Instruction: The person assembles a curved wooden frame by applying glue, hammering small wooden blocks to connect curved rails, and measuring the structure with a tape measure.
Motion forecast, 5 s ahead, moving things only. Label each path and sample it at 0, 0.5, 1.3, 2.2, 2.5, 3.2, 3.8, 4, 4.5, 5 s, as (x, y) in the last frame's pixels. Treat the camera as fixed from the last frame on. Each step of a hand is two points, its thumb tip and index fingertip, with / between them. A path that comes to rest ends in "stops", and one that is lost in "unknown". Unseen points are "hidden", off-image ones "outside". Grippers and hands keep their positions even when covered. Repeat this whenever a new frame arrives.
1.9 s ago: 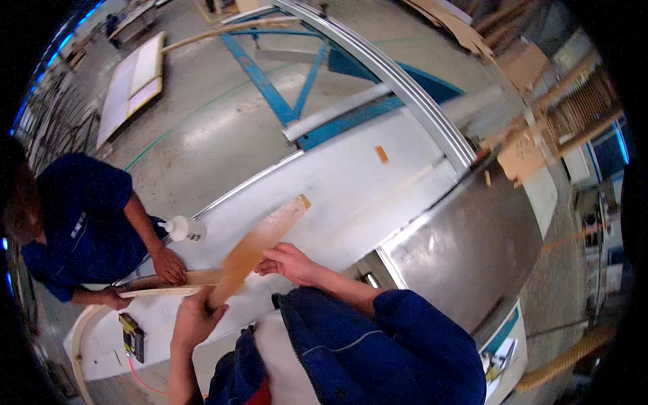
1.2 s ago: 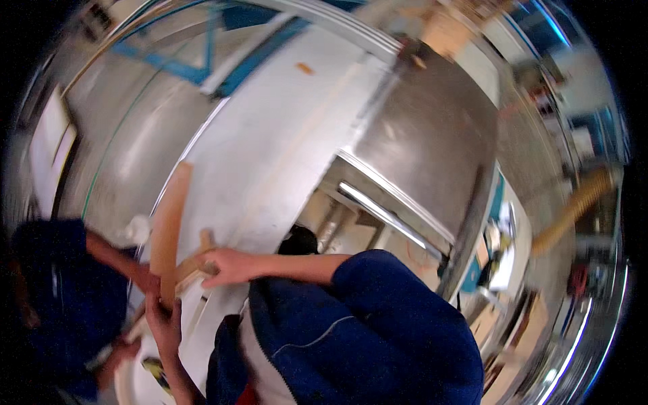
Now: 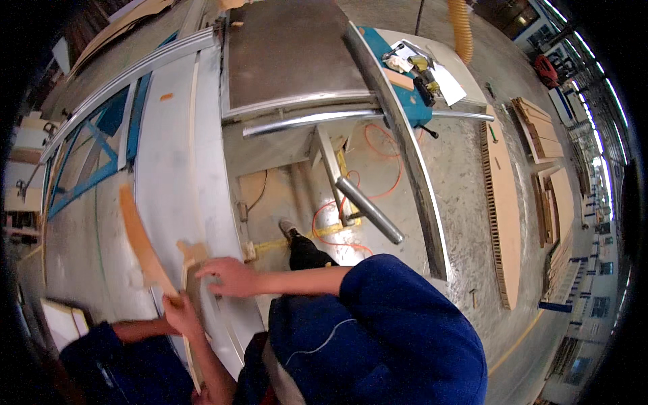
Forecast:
flat orange-brown notched template: (144, 248) (186, 187) hidden hidden hidden hidden hidden (180, 135) stops
claw hammer with wooden handle: (473, 298) (473, 298) (473, 298) (473, 298) (473, 298) (469, 290) (465, 319) (463, 331) (455, 366) (405, 378)
left hand: (181, 291)/(166, 293) (215, 222)/(210, 215) (387, 292)/(385, 288) (473, 305)/(471, 305) (471, 304)/(468, 302) (469, 291)/(466, 293) (493, 314)/(488, 320) (483, 333)/(477, 339) (452, 361)/(444, 366) (410, 371)/(409, 374)
right hand: (213, 287)/(201, 274) (348, 296)/(347, 280) (392, 392)/(390, 391) (411, 368)/(405, 370) (426, 370)/(425, 372) (469, 307)/(467, 307) (480, 233)/(478, 229) (476, 234)/(474, 234) (462, 288)/(455, 286) (420, 327)/(411, 327)

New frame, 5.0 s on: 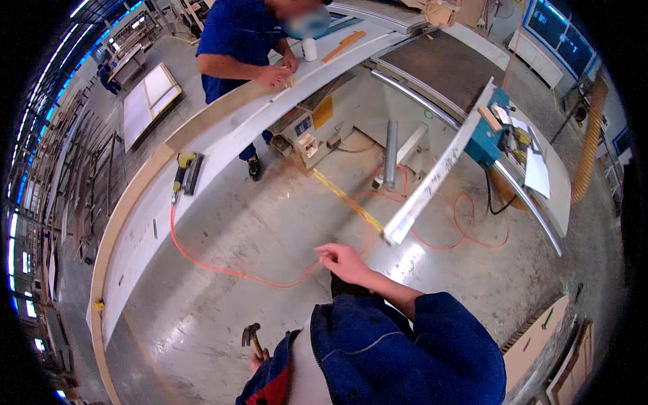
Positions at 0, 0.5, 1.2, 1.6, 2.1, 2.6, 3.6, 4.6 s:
claw hammer with wooden handle: (256, 346) (237, 306) (227, 187) (239, 146) (267, 51) (275, 58) (273, 62) (280, 60)
long curved wooden rail with end block: (192, 128) (192, 128) (192, 128) (192, 128) (245, 117) (233, 125) (250, 122) (238, 131)
left hand: (266, 350)/(262, 352) (243, 295)/(243, 304) (231, 192)/(228, 199) (242, 154)/(238, 155) (259, 60)/(262, 53) (270, 63)/(277, 60) (266, 69)/(278, 66) (272, 63)/(278, 63)
right hand: (322, 258)/(318, 251) (319, 190)/(316, 186) (308, 132)/(308, 130) (299, 92)/(300, 90) (287, 95)/(290, 93) (289, 103)/(290, 93) (293, 105)/(298, 94) (288, 104)/(292, 92)

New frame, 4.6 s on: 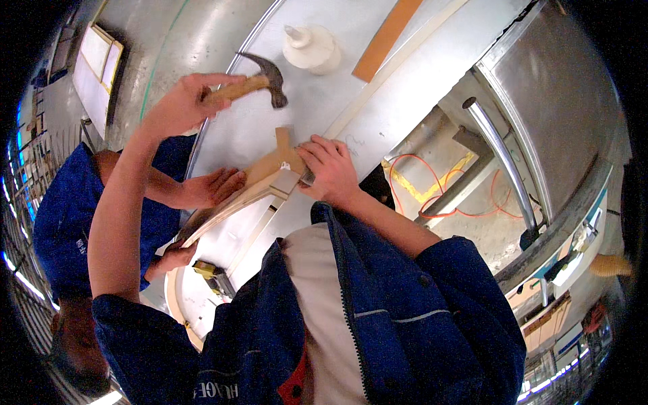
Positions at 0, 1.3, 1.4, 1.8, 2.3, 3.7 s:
claw hammer with wooden handle: (243, 88) (237, 68) (226, 49) (239, 86) (244, 112) (282, 266)
long curved wooden rail with end block: (233, 198) (235, 202) (236, 201) (237, 202) (237, 208) (224, 177)
left hand: (226, 105)/(241, 82) (216, 92)/(230, 64) (214, 85)/(223, 59) (224, 111)/(243, 84) (229, 120)/(248, 96) (291, 276)/(288, 273)
right hand: (301, 185)/(301, 151) (304, 183)/(301, 151) (304, 181)/(302, 150) (305, 182)/(301, 151) (304, 182)/(299, 150) (304, 121)/(294, 94)

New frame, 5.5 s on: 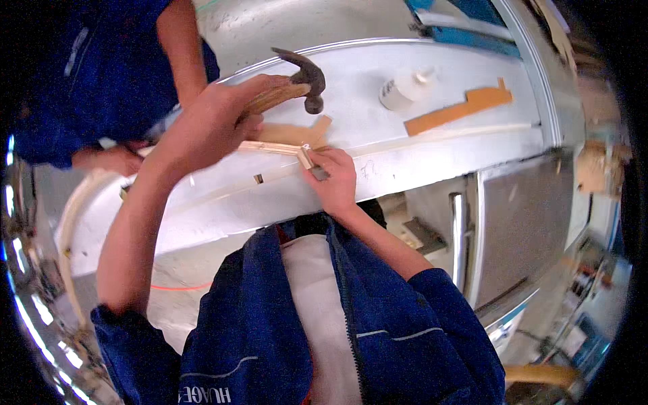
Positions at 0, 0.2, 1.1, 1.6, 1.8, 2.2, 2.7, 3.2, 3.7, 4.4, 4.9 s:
claw hammer with wooden handle: (278, 96) (310, 67) (310, 83) (316, 80) (327, 73) (321, 73) (324, 45) (197, 182) (236, 233) (235, 237) (282, 82)
long curved wooden rail with end block: (258, 142) (227, 147) (231, 147) (232, 146) (231, 147) (230, 147) (228, 150) (192, 136) (270, 124) (271, 124) (235, 147)
left hand: (255, 117)/(280, 84) (293, 79)/(319, 65) (295, 81)/(319, 76) (303, 77)/(328, 71) (310, 73)/(336, 67) (303, 74)/(325, 65) (304, 54)/(326, 39) (198, 210)/(182, 171) (247, 244)/(228, 228) (245, 250)/(229, 233) (260, 96)/(280, 70)
right hand: (304, 172)/(310, 156) (298, 175)/(302, 159) (294, 177)/(297, 155) (293, 178)/(297, 154) (293, 177)/(297, 153) (295, 176)/(297, 153) (299, 175)/(299, 153) (332, 162)/(319, 129) (329, 157)/(307, 119) (337, 155)/(322, 120) (301, 174)/(303, 155)

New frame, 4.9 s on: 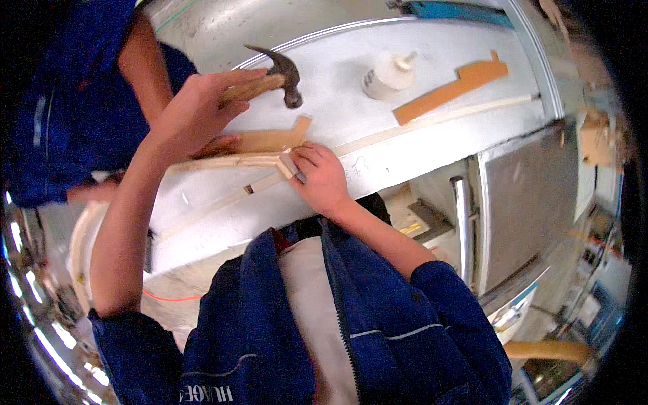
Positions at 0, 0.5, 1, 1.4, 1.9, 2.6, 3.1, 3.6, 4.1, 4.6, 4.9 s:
claw hammer with wooden handle: (258, 87) (303, 73) (312, 22) (317, 32) (323, 28) (294, 57) (197, 237) (269, 215) (289, 205) (283, 218) (284, 213)
long curved wooden rail with end block: (223, 157) (221, 158) (220, 159) (220, 160) (222, 158) (215, 162) (206, 149) (220, 141) (231, 135) stops
left hand: (237, 105)/(254, 74) (287, 78)/(315, 68) (282, 54)/(303, 39) (292, 46)/(316, 34) (307, 41)/(328, 25) (284, 68)/(310, 47) (209, 250)/(192, 230) (286, 227)/(260, 212) (309, 208)/(284, 205) (306, 214)/(280, 216) (302, 214)/(278, 214)
right hand: (294, 176)/(294, 156) (290, 180)/(290, 159) (289, 180)/(289, 158) (289, 181)/(289, 160) (290, 180)/(289, 158) (293, 179)/(290, 158) (321, 158)/(297, 119) (320, 149)/(290, 120) stops

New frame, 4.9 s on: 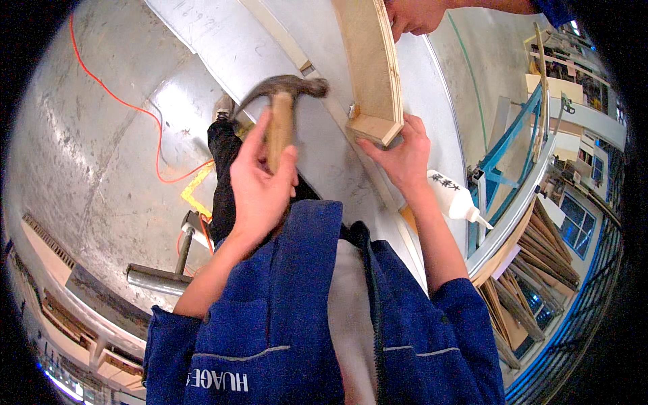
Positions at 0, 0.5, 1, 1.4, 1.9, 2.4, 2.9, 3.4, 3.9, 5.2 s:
claw hammer with wooden handle: (280, 124) (308, 139) (292, 125) (275, 115) (310, 134) (290, 127) (266, 127) (259, 121) (243, 108) (450, 143)
long curved wooden rail with end block: (367, 38) (369, 37) (371, 38) (372, 40) (375, 41) (374, 42) (375, 44) (368, 47) outside (353, 43)
left hand: (294, 151)/(271, 113) (308, 153)/(293, 112) (295, 149)/(282, 107) (282, 140)/(273, 100) (302, 149)/(299, 108) (300, 152)/(298, 109) (265, 152)/(262, 117) (250, 145)/(252, 113) (229, 144)/(227, 112) (461, 124)/(451, 142)
right hand: (364, 143)/(387, 110) (365, 143)/(388, 110) (367, 145)/(390, 115) (368, 145)/(391, 116) (369, 145)/(391, 118) (370, 143)/(388, 120) (371, 150)/(405, 109) (371, 154)/(395, 118) (350, 140)/(379, 121) (316, 128)/(357, 119)

